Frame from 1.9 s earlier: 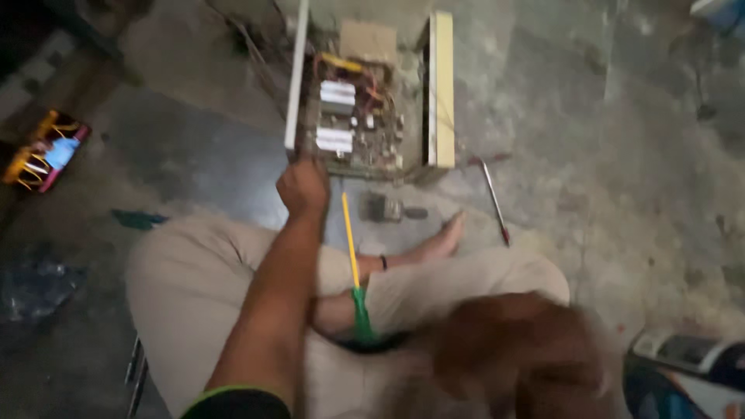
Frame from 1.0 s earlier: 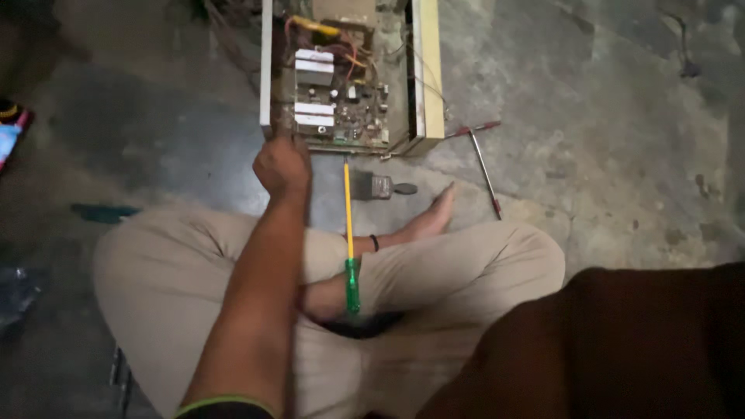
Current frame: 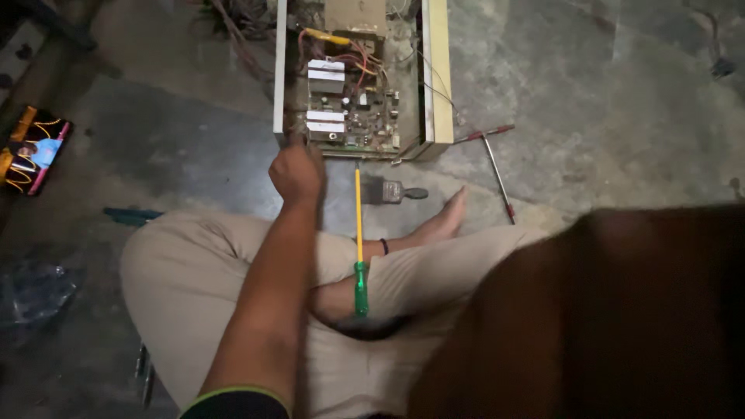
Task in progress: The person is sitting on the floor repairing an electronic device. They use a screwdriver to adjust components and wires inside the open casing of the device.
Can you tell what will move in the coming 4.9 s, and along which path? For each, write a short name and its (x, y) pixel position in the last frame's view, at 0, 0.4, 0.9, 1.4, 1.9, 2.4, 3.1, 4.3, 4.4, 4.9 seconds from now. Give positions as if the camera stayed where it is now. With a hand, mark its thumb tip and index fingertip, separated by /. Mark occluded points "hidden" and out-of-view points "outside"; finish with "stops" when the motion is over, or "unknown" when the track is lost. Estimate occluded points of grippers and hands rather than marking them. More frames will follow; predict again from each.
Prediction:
right hand: (320, 367)/(302, 343) (376, 207)/(365, 182) (365, 244)/(360, 221) (362, 258)/(353, 236) (354, 264)/(347, 244) (357, 259)/(350, 240) (359, 257)/(352, 236) (360, 256)/(352, 233) (361, 255)/(357, 234) (360, 255)/(349, 230)

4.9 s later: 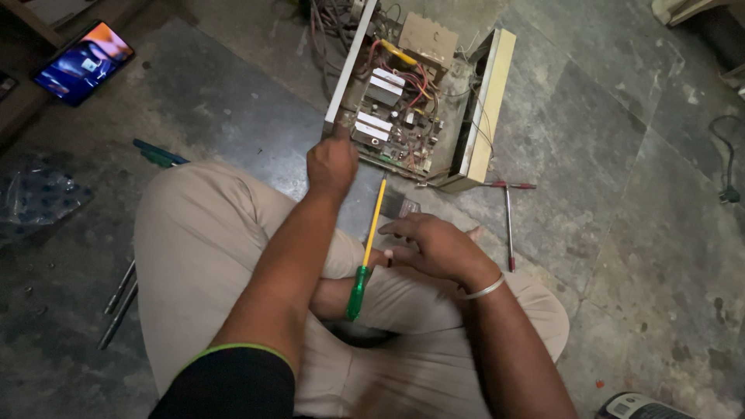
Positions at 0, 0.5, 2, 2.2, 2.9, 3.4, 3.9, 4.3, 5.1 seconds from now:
green-handled screwdriver with yellow shaft: (368, 248) (368, 248) (367, 244) (369, 246) (381, 233) (489, 231) (534, 111) (449, 45) (440, 43)
left hand: (351, 143)/(344, 140) (349, 149)/(345, 146) (242, 135)/(227, 125) (248, 137)/(234, 125) (263, 102)/(267, 93) (423, 56)/(420, 32) (406, 49)/(405, 47) (383, 39)/(387, 38) (391, 64)/(396, 49)
right hand: (389, 258)/(384, 232) (390, 256)/(386, 232) (387, 250)/(370, 237) (387, 253)/(379, 241) (391, 229)/(384, 215) (474, 231)/(472, 218) (502, 115)/(494, 105) (429, 47)/(431, 41) (419, 50)/(422, 49)

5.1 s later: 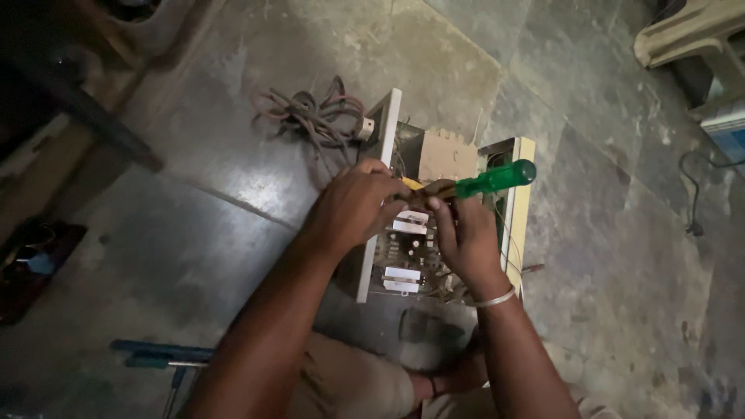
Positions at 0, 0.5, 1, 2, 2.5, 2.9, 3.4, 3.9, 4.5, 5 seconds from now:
green-handled screwdriver with yellow shaft: (456, 190) (458, 195) (455, 195) (458, 201) (458, 206) (459, 204) (460, 196) (455, 194) (460, 194) (455, 202)
left hand: (401, 210)/(406, 192) (406, 213)/(408, 194) (404, 216)/(407, 197) (413, 210)/(411, 203) (412, 199)/(421, 191) (422, 205)/(420, 195) (423, 201)/(422, 189) (421, 201)/(414, 193) (418, 199)/(416, 191) (418, 206)/(410, 196)
right hand: (435, 202)/(437, 197) (436, 205)/(434, 197) (431, 206)/(435, 198) (539, 125)/(525, 175) (534, 152)/(497, 170) (552, 158)/(500, 146) (564, 153)/(509, 138) (548, 153)/(497, 141) (557, 136)/(516, 154) (538, 137)/(504, 162)

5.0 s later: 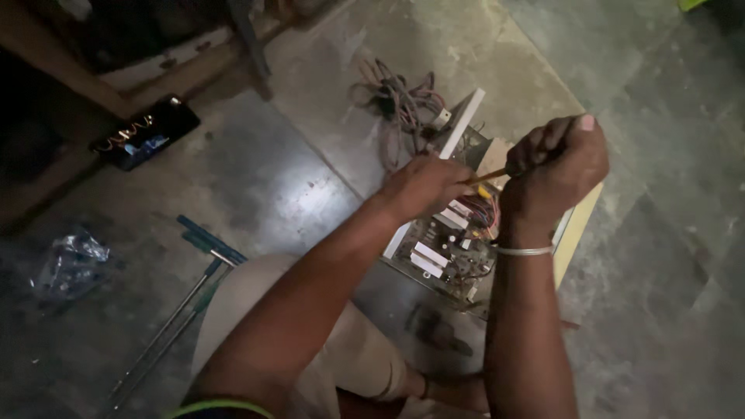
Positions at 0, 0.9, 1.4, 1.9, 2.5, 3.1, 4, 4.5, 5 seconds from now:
green-handled screwdriver with yellow shaft: (508, 171) (503, 168) (497, 161) (491, 164) (501, 173) (498, 166) (498, 176) stops
left hand: (472, 192)/(467, 184) (472, 191)/(465, 183) (468, 177)/(481, 168) (480, 187)/(478, 176) (485, 187)/(485, 182) (483, 190)/(474, 177) (486, 196)/(489, 181) (479, 196)/(477, 182) (481, 198)/(477, 178)
right hand: (596, 118)/(561, 143) (585, 113)/(549, 141) (610, 124)/(541, 133) (567, 119)/(539, 117) (519, 168)/(518, 143) (510, 140)/(540, 143) (511, 167)/(517, 151) (502, 158)/(533, 151) (504, 150)/(527, 145)

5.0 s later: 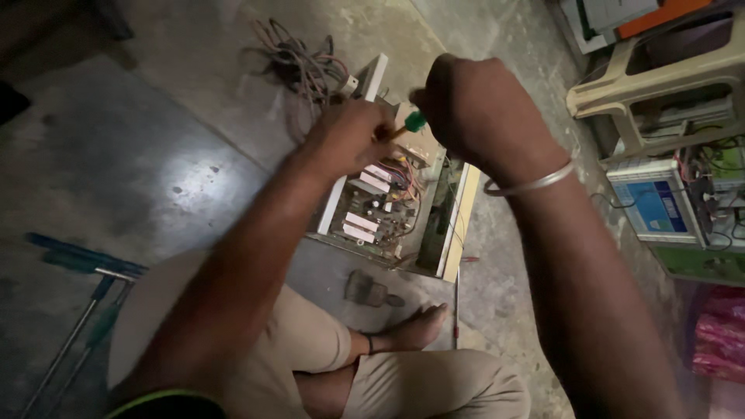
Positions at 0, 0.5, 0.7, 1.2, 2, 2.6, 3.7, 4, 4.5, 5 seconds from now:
green-handled screwdriver with yellow shaft: (410, 125) (402, 120) (406, 119) (411, 126) (411, 106) (416, 107) (442, 110) (569, 227) (556, 265) (564, 263)
left hand: (395, 152)/(388, 132) (393, 142)/(399, 135) (389, 146)/(379, 132) (373, 149)/(375, 137) (368, 160)/(366, 129) (382, 154)/(372, 128) (377, 136)/(376, 118) (351, 123)/(349, 119) (342, 117)/(317, 122) (328, 126)/(317, 135)
right hand: (414, 97)/(433, 91) (419, 112)/(412, 88) (417, 97)/(435, 85) (428, 122)/(430, 99) (416, 82)/(432, 59) (390, 124)/(394, 122) (409, 127)/(404, 116) (547, 228)/(550, 219) (541, 255)/(541, 245) (545, 250)/(544, 241)

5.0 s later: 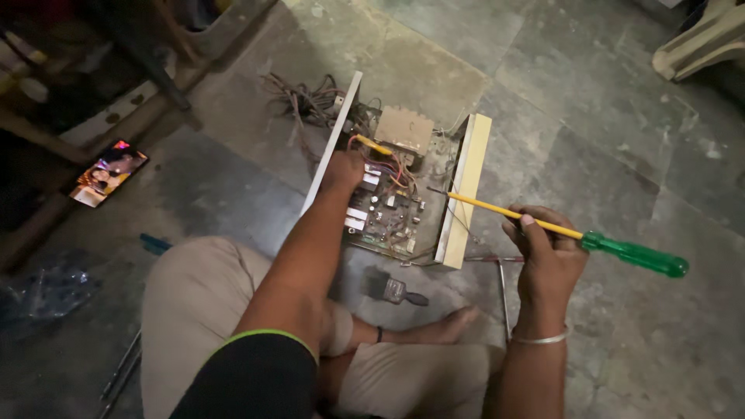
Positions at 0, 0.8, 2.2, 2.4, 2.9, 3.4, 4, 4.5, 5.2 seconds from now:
green-handled screwdriver with yellow shaft: (555, 228) (539, 225) (541, 223) (548, 226) (548, 223) (542, 217) (527, 210) (500, 196) (393, 112)
left hand: (355, 152)/(351, 162) (372, 158)/(355, 165) (362, 162)/(360, 157) (364, 153)/(355, 155) (364, 152)/(351, 164) (362, 166)/(365, 160) (370, 151)/(365, 151) (360, 133)/(357, 128) (372, 147)/(375, 136)
right hand: (528, 217)/(529, 209) (514, 217)/(514, 209) (516, 214)/(516, 207) (521, 216)/(520, 210) (525, 213)/(525, 205) (519, 208)/(519, 201) (504, 203)/(506, 195) (474, 188)/(478, 180) (371, 127)/(379, 126)

